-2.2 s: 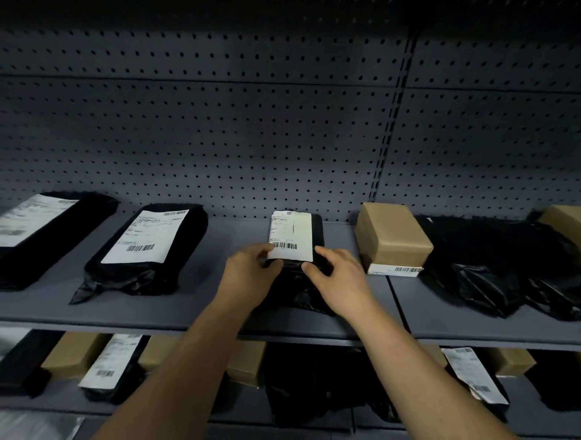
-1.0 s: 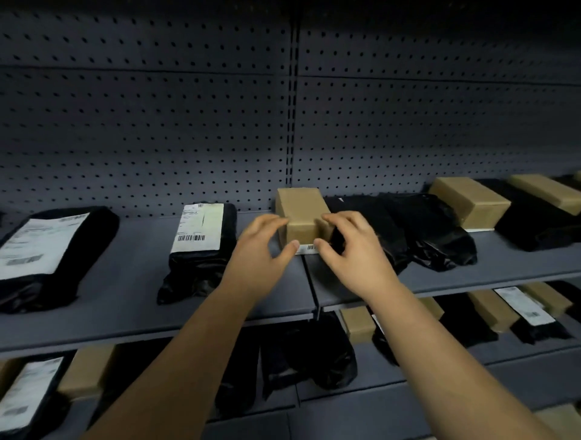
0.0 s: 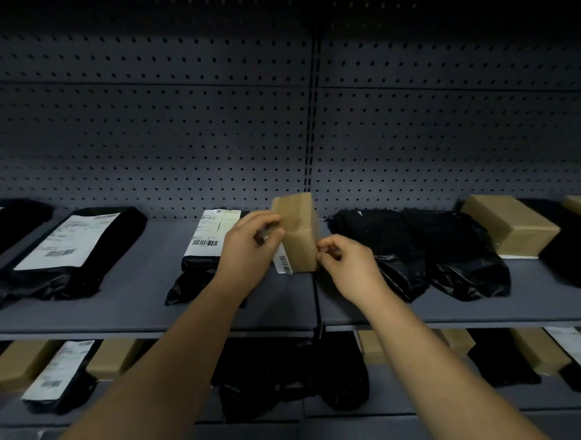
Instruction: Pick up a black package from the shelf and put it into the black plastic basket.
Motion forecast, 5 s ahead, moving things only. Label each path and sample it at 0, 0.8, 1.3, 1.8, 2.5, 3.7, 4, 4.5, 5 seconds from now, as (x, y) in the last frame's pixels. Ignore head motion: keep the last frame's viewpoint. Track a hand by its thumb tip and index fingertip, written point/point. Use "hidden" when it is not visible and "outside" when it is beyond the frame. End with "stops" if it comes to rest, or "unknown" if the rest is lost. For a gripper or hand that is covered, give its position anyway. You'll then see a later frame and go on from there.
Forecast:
small cardboard box with white label: (296, 232) (297, 234) (299, 236) (297, 203) (298, 242) (297, 238) (292, 240) (292, 223) (295, 210)
left hand: (279, 229)/(281, 215) (279, 237)/(278, 225) (279, 241)/(274, 230) (268, 236)/(270, 223) (278, 244)/(286, 239) (267, 234)/(263, 222) (270, 247)/(266, 238) (267, 252)/(271, 239) (262, 247)/(268, 228)
right hand: (320, 251)/(318, 245) (326, 232)/(323, 236) (314, 238)/(317, 229) (313, 245)/(319, 219) (329, 242)/(327, 230) (309, 246)/(317, 239) (314, 244)/(324, 230) (306, 249)/(309, 223) (308, 252)/(313, 229)

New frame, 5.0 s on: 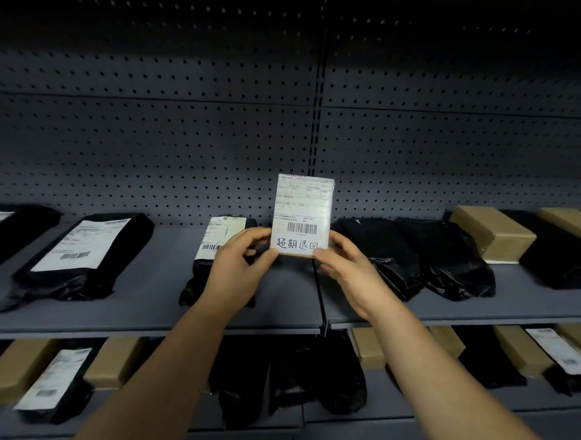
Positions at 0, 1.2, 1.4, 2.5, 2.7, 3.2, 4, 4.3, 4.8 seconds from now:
small cardboard box with white label: (302, 216) (323, 230) (426, 285) hidden hidden hidden hidden hidden outside
left hand: (273, 249)/(280, 231) (264, 260)/(272, 232) (345, 299)/(356, 265) outside outside unknown
right hand: (315, 254)/(318, 234) (341, 288)/(360, 253) (443, 350)/(471, 309) unknown

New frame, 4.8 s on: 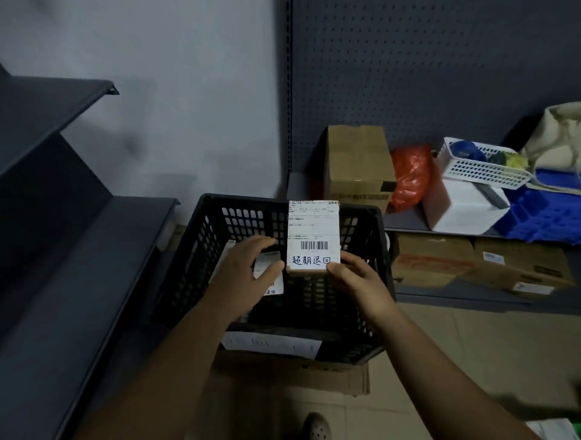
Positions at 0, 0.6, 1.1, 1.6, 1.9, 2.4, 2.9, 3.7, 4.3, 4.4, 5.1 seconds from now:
small cardboard box with white label: (313, 237) (283, 249) (259, 281) (276, 319) (276, 323) (273, 326) (272, 327) (273, 318) (273, 318) (273, 318) hidden
left hand: (281, 260)/(276, 237) (243, 258)/(240, 246) (223, 264)/(221, 257) (232, 273)/(227, 262) (238, 270)/(233, 264) (241, 271)/(235, 264) (239, 271)/(236, 264) (227, 241)/(220, 220) (53, 304)/(12, 257) outside unknown
right hand: (328, 265)/(331, 253) (296, 270)/(296, 264) (279, 286)/(278, 280) (296, 308)/(290, 304) (296, 313)/(292, 309) (280, 322)/(285, 315) (282, 327)/(289, 313) (258, 246)/(265, 222) (137, 245)/(128, 190) (67, 302)/(56, 228) unknown

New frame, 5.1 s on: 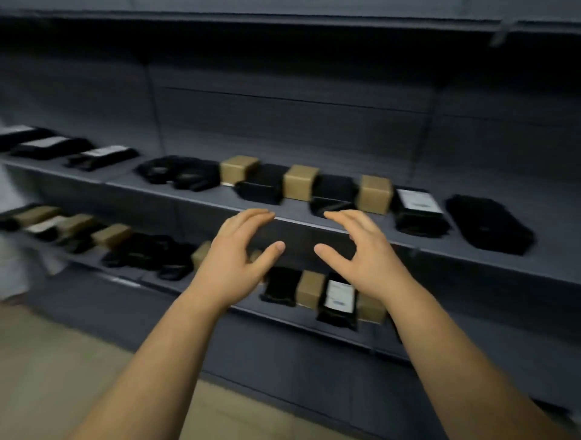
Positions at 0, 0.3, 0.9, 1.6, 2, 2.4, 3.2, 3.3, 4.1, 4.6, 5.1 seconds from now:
black plastic package with white label: (163, 169) (163, 169) (163, 169) (163, 169) (163, 169) (161, 168) (145, 160) (144, 158) (148, 156) (149, 151) (155, 156)
left hand: (282, 242)/(275, 213) (153, 223)/(146, 200) outside (76, 166)/(82, 157) (118, 158)/(123, 149) (144, 165)/(151, 157) (129, 151)/(135, 142) (129, 149)/(134, 139) (136, 151)/(136, 136) (141, 154)/(147, 142) (142, 164)/(151, 157)
right hand: (317, 244)/(322, 211) (189, 223)/(192, 196) (29, 199)/(26, 177) (99, 165)/(115, 154) (140, 158)/(154, 149) (151, 168)/(164, 159) (142, 165)/(150, 161) (142, 164)/(146, 161) (147, 151)/(155, 151) (155, 149)/(157, 143) (157, 152)/(170, 154)

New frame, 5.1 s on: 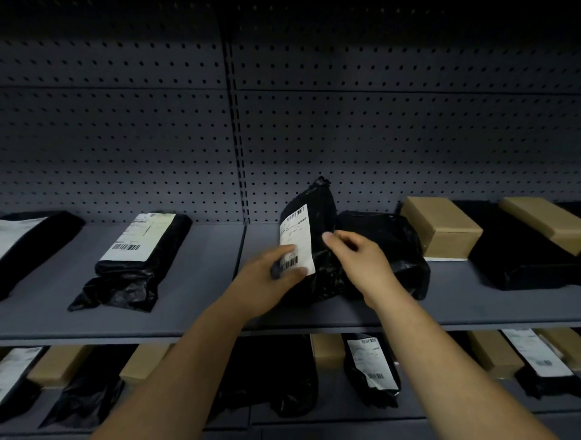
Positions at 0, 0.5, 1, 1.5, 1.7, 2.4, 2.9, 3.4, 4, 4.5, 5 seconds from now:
black plastic package with white label: (309, 241) (286, 255) (285, 258) (281, 242) (276, 240) (226, 248) (219, 254) stops
black plastic package with white label: (388, 251) (388, 251) (388, 251) (388, 251) (388, 251) (388, 251) (388, 251) (388, 251) (388, 251) (352, 253) (350, 242)
left hand: (304, 269)/(296, 243) (286, 274)/(270, 249) (273, 275)/(258, 247) (269, 282)/(254, 238) (261, 282)/(244, 229) (206, 274)/(198, 235) (198, 273)/(191, 251) (240, 252)/(232, 231) (353, 269)/(344, 240) (344, 271)/(337, 248) (340, 237)/(339, 208)
right hand: (325, 236)/(331, 227) (316, 251)/(321, 238) (298, 270)/(310, 243) (302, 273)/(308, 234) (301, 264)/(304, 228) (251, 267)/(249, 235) (229, 264)/(243, 243) (291, 245)/(301, 226) (375, 270)/(378, 249) (364, 276)/(366, 253) (367, 257)/(362, 250)

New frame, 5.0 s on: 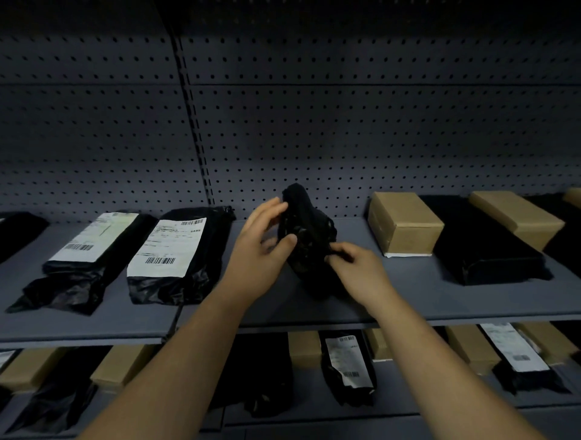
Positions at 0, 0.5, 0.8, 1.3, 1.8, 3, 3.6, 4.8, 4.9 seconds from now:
black plastic package with white label: (310, 239) (314, 243) (318, 239) (328, 243) (315, 255) (301, 250) (269, 254) (298, 253) (298, 253)
left hand: (290, 233)/(288, 203) (298, 232)/(285, 214) (309, 256)/(312, 241) (320, 266)/(313, 246) (306, 268)/(292, 245) (278, 253)/(276, 232) (260, 266)/(253, 250) (411, 248)/(400, 226) (408, 245)/(397, 223)
right hand: (326, 253)/(322, 247) (321, 236)/(320, 238) (338, 226)/(335, 226) (347, 236)/(350, 226) (342, 257)/(345, 239) (319, 270)/(333, 233) (283, 268)/(296, 236) (442, 242)/(441, 219) (436, 239)/(436, 217)

